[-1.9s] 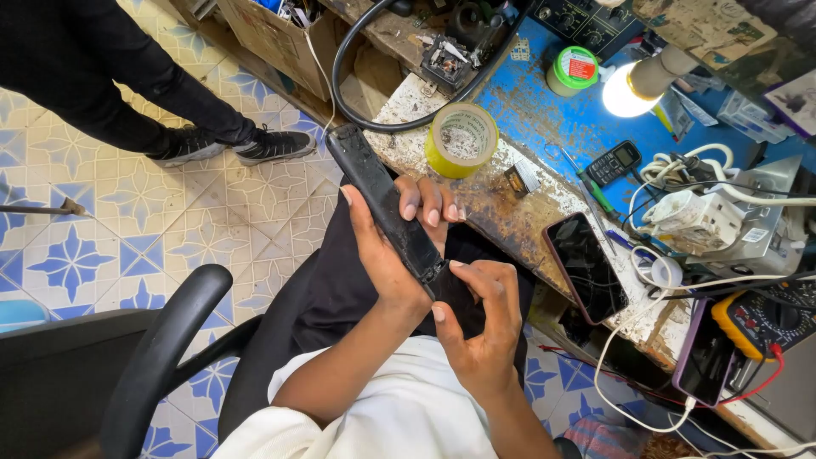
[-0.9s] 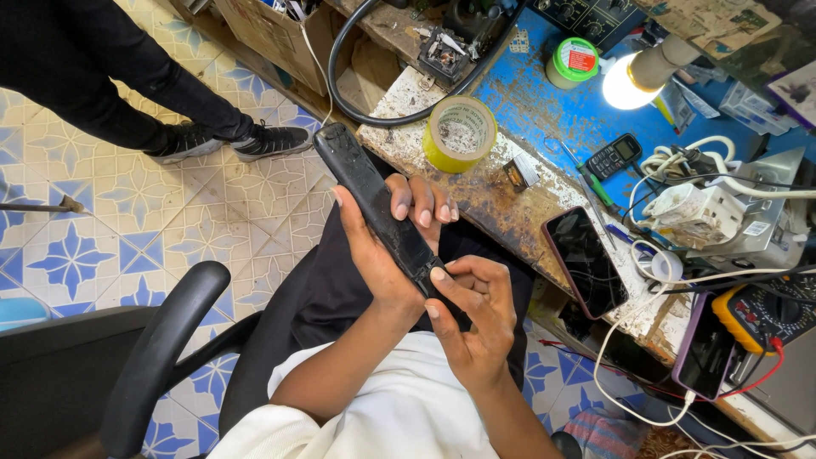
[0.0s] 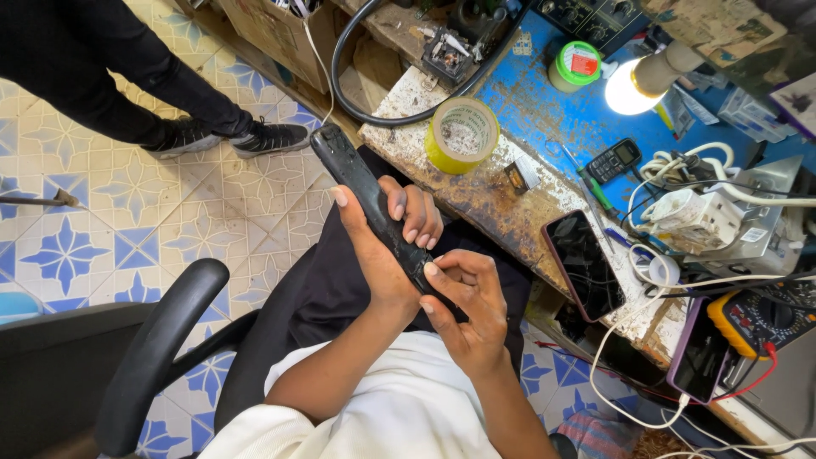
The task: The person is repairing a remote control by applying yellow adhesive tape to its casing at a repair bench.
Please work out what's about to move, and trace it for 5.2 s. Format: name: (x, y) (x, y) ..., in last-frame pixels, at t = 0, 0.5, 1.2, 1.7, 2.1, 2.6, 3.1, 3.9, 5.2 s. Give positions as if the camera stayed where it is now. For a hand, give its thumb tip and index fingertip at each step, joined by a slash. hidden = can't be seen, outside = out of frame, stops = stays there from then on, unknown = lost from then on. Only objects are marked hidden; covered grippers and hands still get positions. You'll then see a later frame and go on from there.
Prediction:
black remote control: (383, 214) (409, 222) (438, 230) (451, 228) (450, 230) (446, 234) (435, 234) (427, 263) (395, 208)
black battery cover: (442, 293) (460, 303) (470, 318) (476, 318) (471, 318) (469, 317) (465, 310) (465, 336) (442, 280)
left hand: (333, 194)/(392, 220) (380, 191)/(428, 228) (415, 193)/(453, 237) (434, 202)/(468, 244) (429, 206)/(467, 243) (425, 213)/(465, 249) (411, 222)/(457, 249) (402, 267)/(460, 286) (356, 178)/(409, 206)
right hand: (426, 296)/(427, 266) (458, 300)/(453, 284) (482, 308)/(470, 294) (490, 318)/(481, 305) (477, 325)/(471, 309) (477, 327)/(470, 311) (481, 316)/(470, 307) (486, 347)/(475, 345) (480, 259)/(464, 225)

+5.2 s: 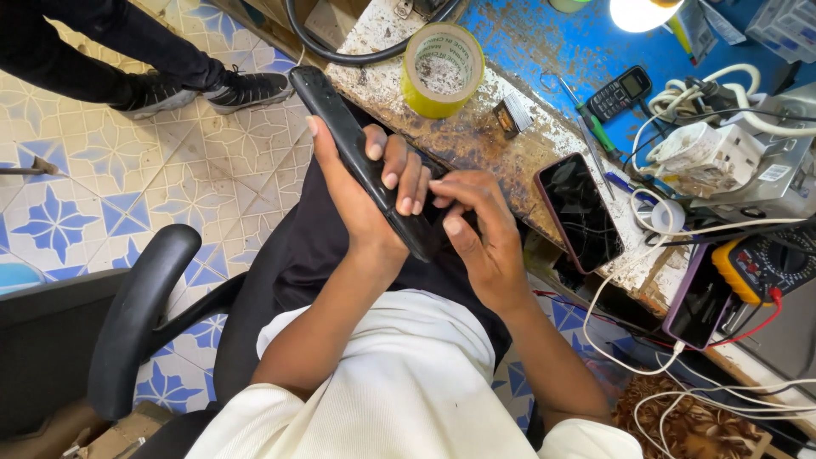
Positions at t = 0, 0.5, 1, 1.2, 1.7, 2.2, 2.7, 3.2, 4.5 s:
black remote control: (360, 159) (357, 159) (348, 167) (349, 176) (354, 199) (350, 217) (335, 219) (343, 239) (355, 281)
black battery cover: (417, 238) (416, 230) (431, 240) (433, 243) (434, 253) (435, 265) (448, 266) (448, 264) (451, 293)
left hand: (313, 127)/(374, 157) (310, 128)/(366, 150) (287, 145)/(360, 167) (284, 169)/(369, 184) (293, 221)/(386, 214) (289, 248)/(392, 233) (279, 271)/(367, 214) (284, 295)/(371, 251) (323, 342)/(386, 293)
right hand: (455, 214)/(438, 176) (422, 242)/(404, 198) (421, 252)/(411, 201) (428, 257)/(417, 201) (420, 268)/(426, 232) (418, 282)/(430, 251) (429, 273)/(444, 240) (477, 254)/(459, 246) (487, 284)/(457, 282)

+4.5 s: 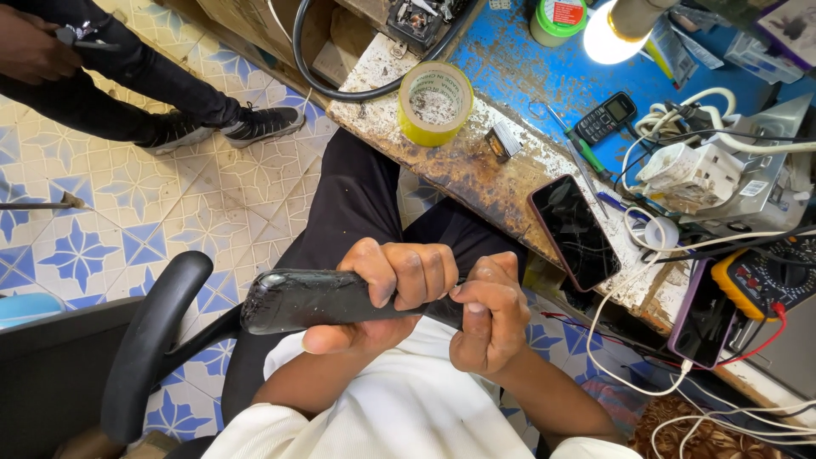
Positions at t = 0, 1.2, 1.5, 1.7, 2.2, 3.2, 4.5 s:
black remote control: (353, 300) (367, 308) (369, 313) (363, 305) (353, 304) (340, 312) (416, 242)
black battery cover: (446, 311) (465, 337) (465, 337) (459, 332) (459, 329) (445, 332) (477, 311)
left hand: (320, 354)/(380, 310) (319, 341)/(394, 315) (314, 347)/(391, 321) (306, 340)/(383, 311) (292, 342)/(376, 304) (285, 360)/(371, 311) (352, 203)/(420, 224)
right hand: (479, 301)/(452, 300) (498, 320)/(470, 313) (501, 317)/(473, 319) (494, 315)/(471, 304) (489, 313)/(464, 280) (472, 310)/(448, 266) (496, 269)/(472, 227)

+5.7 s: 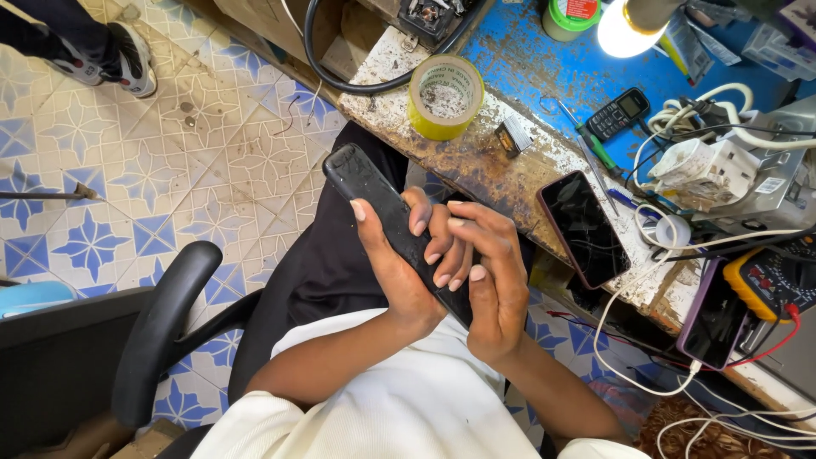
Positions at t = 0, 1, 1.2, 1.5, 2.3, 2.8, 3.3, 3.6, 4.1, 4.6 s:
black remote control: (399, 232) (391, 244) (396, 238) (414, 213) (421, 211) (402, 187) (380, 175) (369, 168) (359, 180) (361, 185)
black battery cover: (458, 303) (454, 300) (455, 297) hidden hidden hidden hidden (429, 232) (424, 249) (424, 253)
left hand: (349, 204)/(414, 230) (350, 252)/(425, 261) (354, 237)/(425, 248) (386, 216)/(440, 226) (477, 271)/(483, 245) (433, 222)/(430, 224) (418, 208)/(422, 197) (362, 183)/(388, 135) (343, 187)/(364, 130) (348, 195)/(371, 138)
right hand: (483, 265)/(453, 222) (488, 249)/(443, 230) (495, 229)/(444, 227) (473, 213)/(447, 223) (450, 212)/(444, 242) (433, 219)/(417, 219) (443, 210)/(416, 208) (414, 234)/(421, 191) (403, 259)/(414, 209) (400, 262)/(416, 214)

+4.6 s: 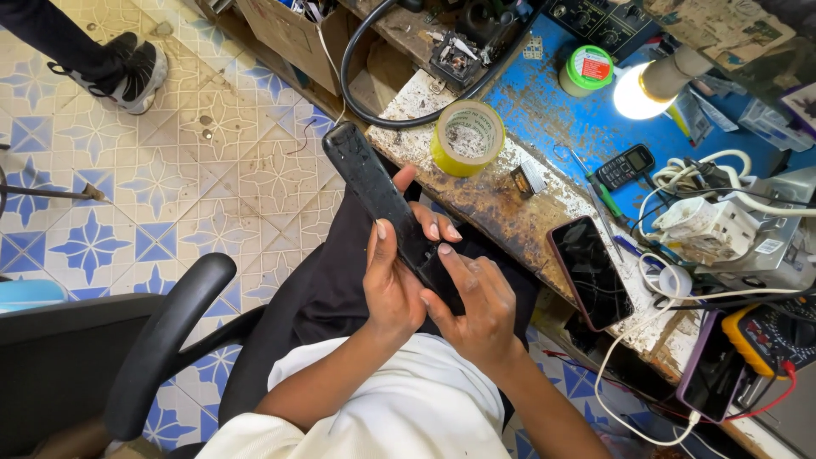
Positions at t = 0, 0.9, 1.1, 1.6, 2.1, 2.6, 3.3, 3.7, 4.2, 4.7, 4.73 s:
black remote control: (391, 214) (383, 217) (382, 223) (374, 218) (431, 229) (424, 223) (447, 243) (445, 244) (411, 243) stops
black battery cover: (445, 283) (446, 282) (446, 281) (442, 276) (496, 265) (462, 267) (465, 265) (460, 262) (455, 288) stops
left hand: (380, 222)/(404, 172) (399, 255)/(395, 176) (403, 263)/(394, 180) (393, 249)/(390, 180) (474, 262)/(471, 236) (457, 256)/(454, 240) (470, 275)/(468, 259) (468, 269)/(465, 256) (452, 289)/(453, 266) (446, 279)/(448, 258) (447, 279)/(449, 259)
right hand: (421, 290)/(440, 246) (438, 291)/(442, 248) (435, 290)/(445, 251) (420, 283)/(442, 244) (473, 266)/(516, 228) (480, 250)/(471, 243) (477, 263)/(476, 270) (476, 261)/(470, 264) (479, 275)/(468, 295) (484, 267)/(473, 292) (483, 267)/(472, 292)

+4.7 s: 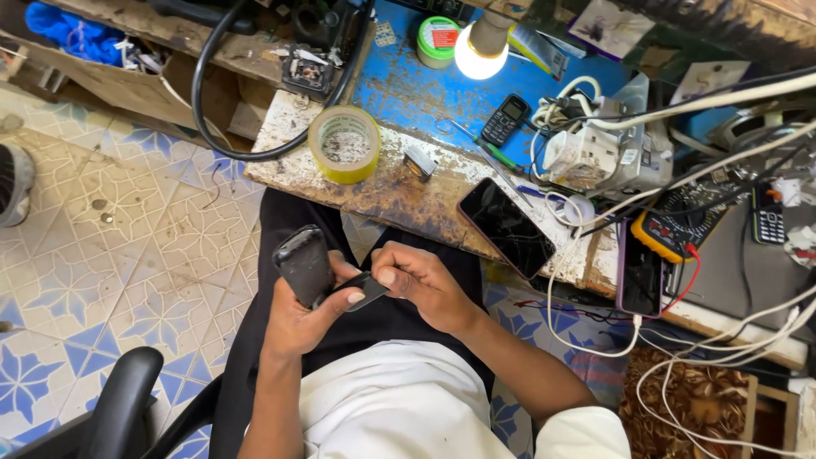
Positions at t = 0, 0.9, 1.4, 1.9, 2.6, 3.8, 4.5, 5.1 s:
black remote control: (306, 268) (299, 243) (306, 236) (253, 246) (239, 266) (252, 267) (238, 273) (243, 286)
black battery cover: (362, 289) (366, 267) (359, 237) (356, 275) (333, 280) (331, 293) (336, 293) (340, 303)
left hand: (358, 288)/(353, 268) (354, 266)/(353, 249) (341, 239)/(341, 224) (285, 239)/(297, 228) (265, 256)/(277, 244) (234, 253)/(269, 243) (203, 309)/(279, 255) (209, 329)/(281, 284)
right hand: (380, 266)/(382, 292) (406, 231)/(397, 228) (370, 257)/(374, 211) (373, 278)/(363, 254) (334, 296)/(325, 264) (342, 313)/(313, 274) (347, 315)/(327, 280) (343, 322)/(326, 290)

